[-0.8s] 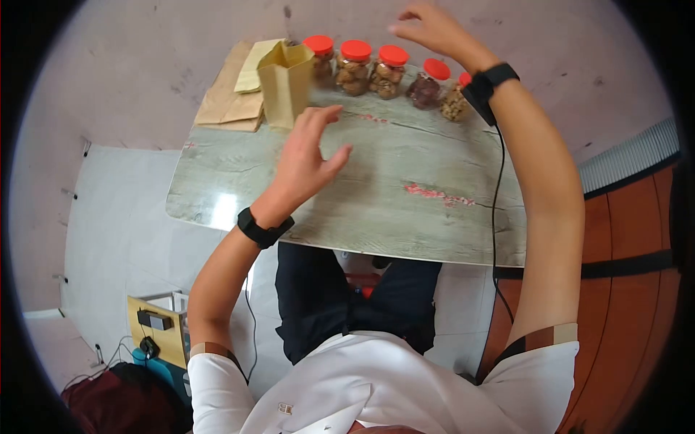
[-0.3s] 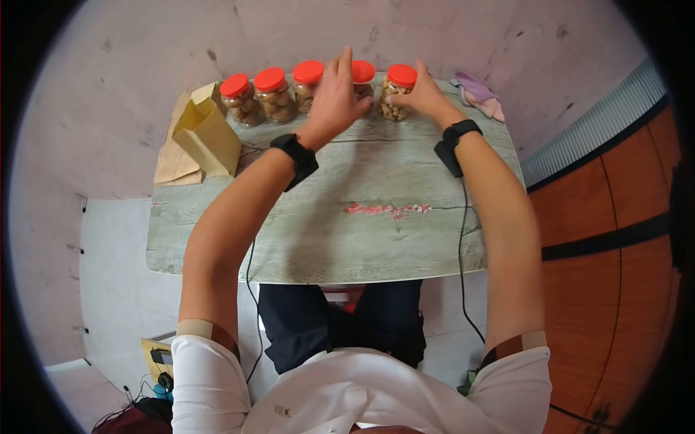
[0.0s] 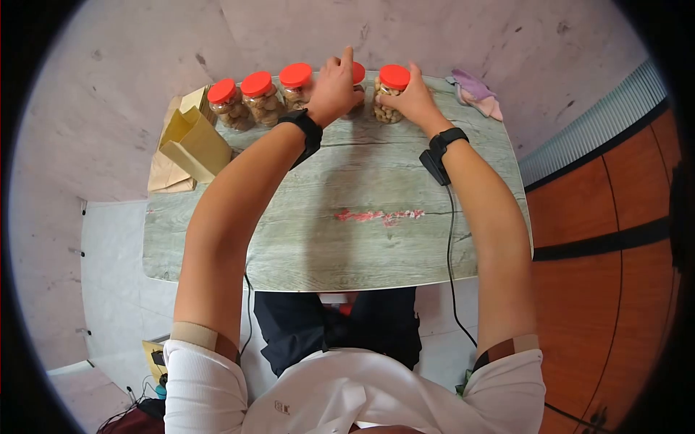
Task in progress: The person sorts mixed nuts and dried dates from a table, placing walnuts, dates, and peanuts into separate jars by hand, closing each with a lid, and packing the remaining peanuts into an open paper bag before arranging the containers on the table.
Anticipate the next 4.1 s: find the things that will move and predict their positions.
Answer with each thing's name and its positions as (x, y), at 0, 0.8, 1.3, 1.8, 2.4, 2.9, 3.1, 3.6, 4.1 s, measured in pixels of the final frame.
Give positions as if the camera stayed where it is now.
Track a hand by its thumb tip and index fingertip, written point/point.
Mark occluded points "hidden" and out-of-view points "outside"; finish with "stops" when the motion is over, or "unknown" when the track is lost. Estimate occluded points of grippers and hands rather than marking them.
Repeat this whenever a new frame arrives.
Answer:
red-lidded jar of walnuts: (229, 105) (229, 105) (229, 105) (229, 105) (229, 105) (226, 101) (238, 99) (239, 157) (247, 150)
red-lidded jar of walnuts: (262, 99) (262, 99) (266, 111) (277, 125) (288, 149) (280, 154) stops
red-lidded jar of walnuts: (298, 89) (298, 89) (297, 92) (313, 114) (322, 151) stops
red-lidded jar of dried dates: (353, 89) (376, 142) (375, 156) stops
red-lidded jar of peanuts: (391, 93) (416, 148) (418, 160) stops
left hand: (360, 94)/(347, 47) (375, 166)/(350, 96) (269, 96)/(258, 56) (275, 114)/(272, 81) (292, 163)/(270, 105) (208, 213)/(164, 186) (198, 211)/(158, 187) (208, 210)/(169, 186) (215, 181)/(174, 164)
right hand: (376, 100)/(412, 63) (406, 156)/(440, 103) (312, 103)/(300, 60) (313, 118)/(307, 88) (320, 164)/(319, 118) (227, 114)/(209, 85) (235, 115)/(227, 93) (236, 163)/(230, 130) (272, 145)/(271, 81)

